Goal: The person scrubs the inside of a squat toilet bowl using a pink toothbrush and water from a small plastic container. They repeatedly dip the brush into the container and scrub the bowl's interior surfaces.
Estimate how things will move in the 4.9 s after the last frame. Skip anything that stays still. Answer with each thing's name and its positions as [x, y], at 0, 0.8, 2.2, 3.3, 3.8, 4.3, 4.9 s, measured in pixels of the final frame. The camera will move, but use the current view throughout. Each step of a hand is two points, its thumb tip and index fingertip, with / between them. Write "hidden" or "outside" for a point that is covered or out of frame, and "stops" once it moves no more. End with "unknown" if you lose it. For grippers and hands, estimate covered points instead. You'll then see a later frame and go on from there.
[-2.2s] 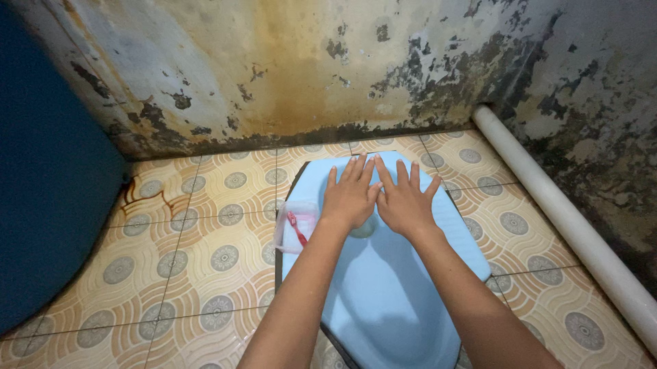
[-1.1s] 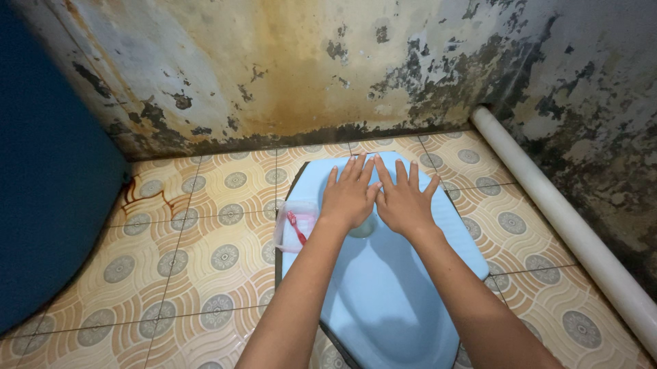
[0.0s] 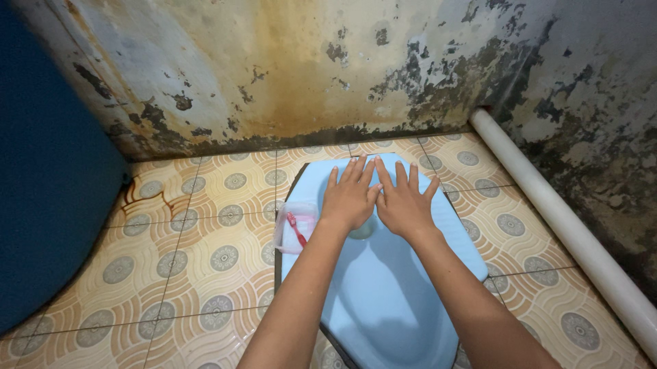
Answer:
small clear plastic container: [295, 228] [295, 228] [273, 224] [253, 214] [262, 213] [261, 214] [271, 208]
pink toothbrush: [298, 232] [298, 232] [303, 208] [302, 252] [316, 225] [328, 222] [322, 278]
left hand: [378, 187]/[372, 160] [378, 187]/[372, 160] [253, 229]/[246, 228] [235, 218]/[230, 223] [243, 216]/[238, 220] [243, 217]/[237, 216] [250, 211]/[245, 212]
right hand: [380, 192]/[379, 159] [381, 192]/[380, 159] [320, 226]/[314, 212] [316, 255]/[310, 248] [328, 241]/[324, 230] [342, 238]/[338, 228] [338, 278]/[332, 268]

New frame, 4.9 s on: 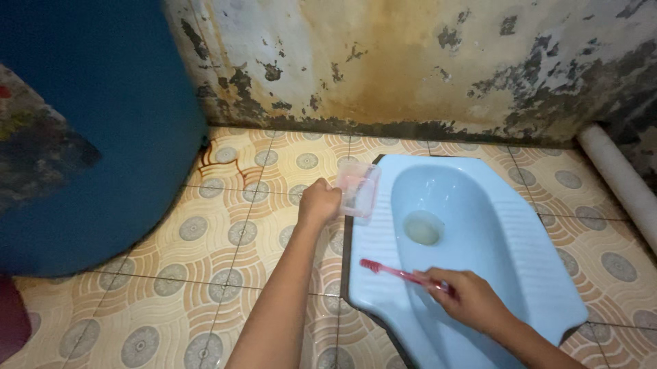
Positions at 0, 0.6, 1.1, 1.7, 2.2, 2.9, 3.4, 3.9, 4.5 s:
small clear plastic container: [357, 190] [369, 216] [370, 221] [361, 204] [357, 208] [351, 188] [343, 183] [356, 168] [362, 155]
pink toothbrush: [402, 275] [405, 254] [401, 268] [423, 290] [413, 248] [402, 220] [401, 195] [394, 210] [375, 207]
left hand: [336, 189]/[328, 189] [346, 210]/[345, 209] [348, 217]/[347, 222] [336, 203]/[334, 203] [332, 201]/[329, 198] [327, 184]/[323, 179] [318, 184]/[312, 183] [340, 176]/[333, 181] [343, 163]/[335, 167]
right hand: [424, 280]/[417, 267] [420, 270]/[416, 255] [431, 294]/[425, 283] [445, 297]/[433, 281] [434, 269]/[427, 256] [417, 234]/[411, 223] [417, 216]/[414, 205] [413, 221]/[411, 212] [398, 211]/[394, 204]

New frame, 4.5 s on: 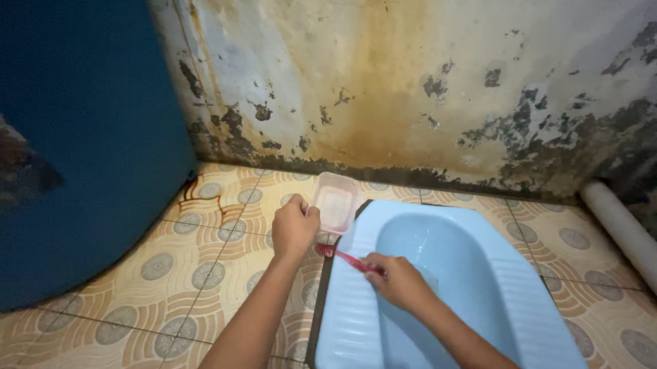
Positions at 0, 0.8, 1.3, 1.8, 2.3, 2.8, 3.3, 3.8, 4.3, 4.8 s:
small clear plastic container: [336, 203] [337, 226] [345, 230] [359, 236] [369, 243] [369, 243] [376, 242] [387, 236] [397, 237] [415, 248]
pink toothbrush: [349, 260] [374, 255] [403, 239] [397, 263] [408, 223] [470, 221] [460, 222] [412, 227] [410, 229] [485, 227]
left hand: [314, 210]/[306, 214] [322, 227]/[311, 234] [329, 228]/[318, 233] [345, 229]/[331, 234] [354, 236]/[342, 239] [352, 237]/[341, 244] [358, 236]/[348, 247] [368, 232]/[360, 243] [378, 233]/[371, 245] [395, 242]/[387, 254]
right hand: [373, 266]/[370, 258] [397, 260]/[393, 251] [408, 267]/[409, 259] [408, 273]/[408, 261] [423, 237]/[418, 231] [463, 236]/[462, 230] [462, 237]/[461, 230] [427, 240]/[424, 234] [428, 244]/[427, 237] [475, 241]/[474, 236]

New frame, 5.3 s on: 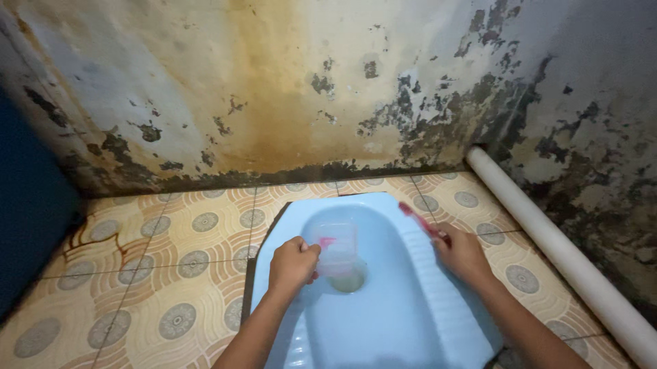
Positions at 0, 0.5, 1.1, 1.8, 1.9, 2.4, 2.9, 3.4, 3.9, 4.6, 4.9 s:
small clear plastic container: [336, 249] [359, 262] [392, 255] [409, 262] [408, 261] [420, 262] [423, 263] [414, 261] [402, 262] [417, 313] [434, 337]
pink toothbrush: [424, 224] [445, 241] [460, 259] [487, 288] [488, 282] [508, 316] [519, 333] [487, 277] [473, 268] [488, 365] outside
left hand: [316, 248]/[309, 260] [340, 258]/[334, 272] [375, 259]/[367, 266] [390, 264]/[381, 263] [390, 265]/[382, 264] [401, 265]/[393, 265] [402, 267]/[395, 266] [394, 265]/[388, 264] [383, 267]/[377, 268] [395, 311]/[384, 308] [404, 331]/[392, 325]
right hand: [433, 241]/[430, 229] [456, 262]/[455, 254] [479, 280]/[471, 272] [515, 302]/[503, 296] [518, 305]/[508, 302] [541, 328]/[534, 328] [549, 334]/[537, 331] [509, 285]/[499, 279] [507, 292]/[497, 286] outside outside

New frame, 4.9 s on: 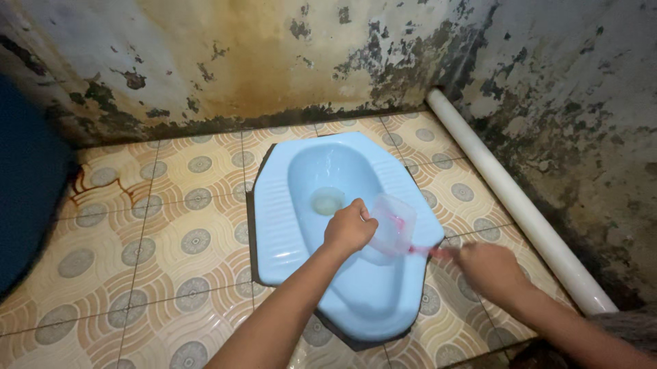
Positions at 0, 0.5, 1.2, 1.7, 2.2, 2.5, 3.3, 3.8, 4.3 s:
small clear plastic container: [391, 224] [397, 235] [373, 220] [350, 213] [328, 201] [320, 198] [302, 190] [291, 189] [285, 191]
pink toothbrush: [431, 251] [444, 278] [412, 282] [398, 295] [389, 247] [370, 247] [359, 223] [323, 231] [321, 228]
left hand: [371, 222]/[363, 220] [378, 234]/[371, 232] [351, 218]/[346, 218] [329, 212]/[324, 214] [311, 201]/[304, 202] [302, 196]/[296, 198] [283, 193]/[277, 193] [274, 193]/[267, 192] [266, 194]/[260, 194]
right hand: [459, 274]/[452, 267] [475, 281]/[464, 279] [434, 298]/[434, 296] [400, 297]/[425, 303] [399, 276]/[405, 277] [373, 267]/[379, 270] [358, 245]/[347, 222] [365, 255]/[364, 254] [334, 251]/[339, 256]

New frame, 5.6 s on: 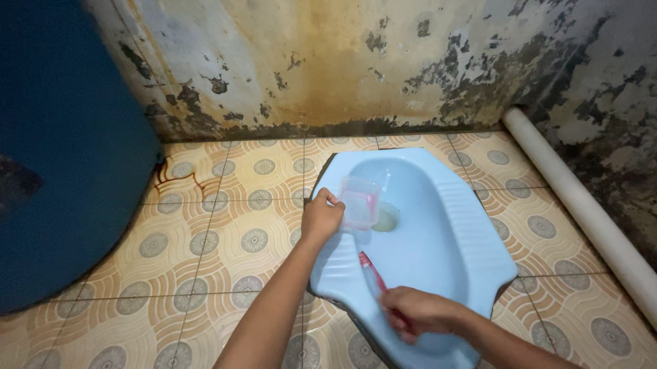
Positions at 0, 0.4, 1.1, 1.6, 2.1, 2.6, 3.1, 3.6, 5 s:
small clear plastic container: [359, 203] [354, 203] [335, 204] [309, 198] [297, 206] [295, 204] [290, 196] [289, 194] [304, 188]
pink toothbrush: [380, 282] [401, 304] [368, 276] [348, 263] [362, 271] [363, 229] [349, 218] [343, 231] [356, 179]
left hand: [339, 204]/[332, 203] [336, 205]/[329, 204] [318, 203]/[312, 202] [290, 202]/[284, 204] [275, 207]/[270, 207] [275, 204]/[271, 206] [273, 199]/[268, 201] [273, 198]/[267, 199] [285, 188]/[283, 191]
right hand: [397, 328]/[401, 331] [424, 349]/[436, 347] [391, 290]/[397, 284] [377, 276]/[377, 269] [385, 276]/[387, 267] [384, 245]/[389, 241] [373, 231]/[376, 228] [367, 236]/[372, 235] [367, 196]/[373, 198]

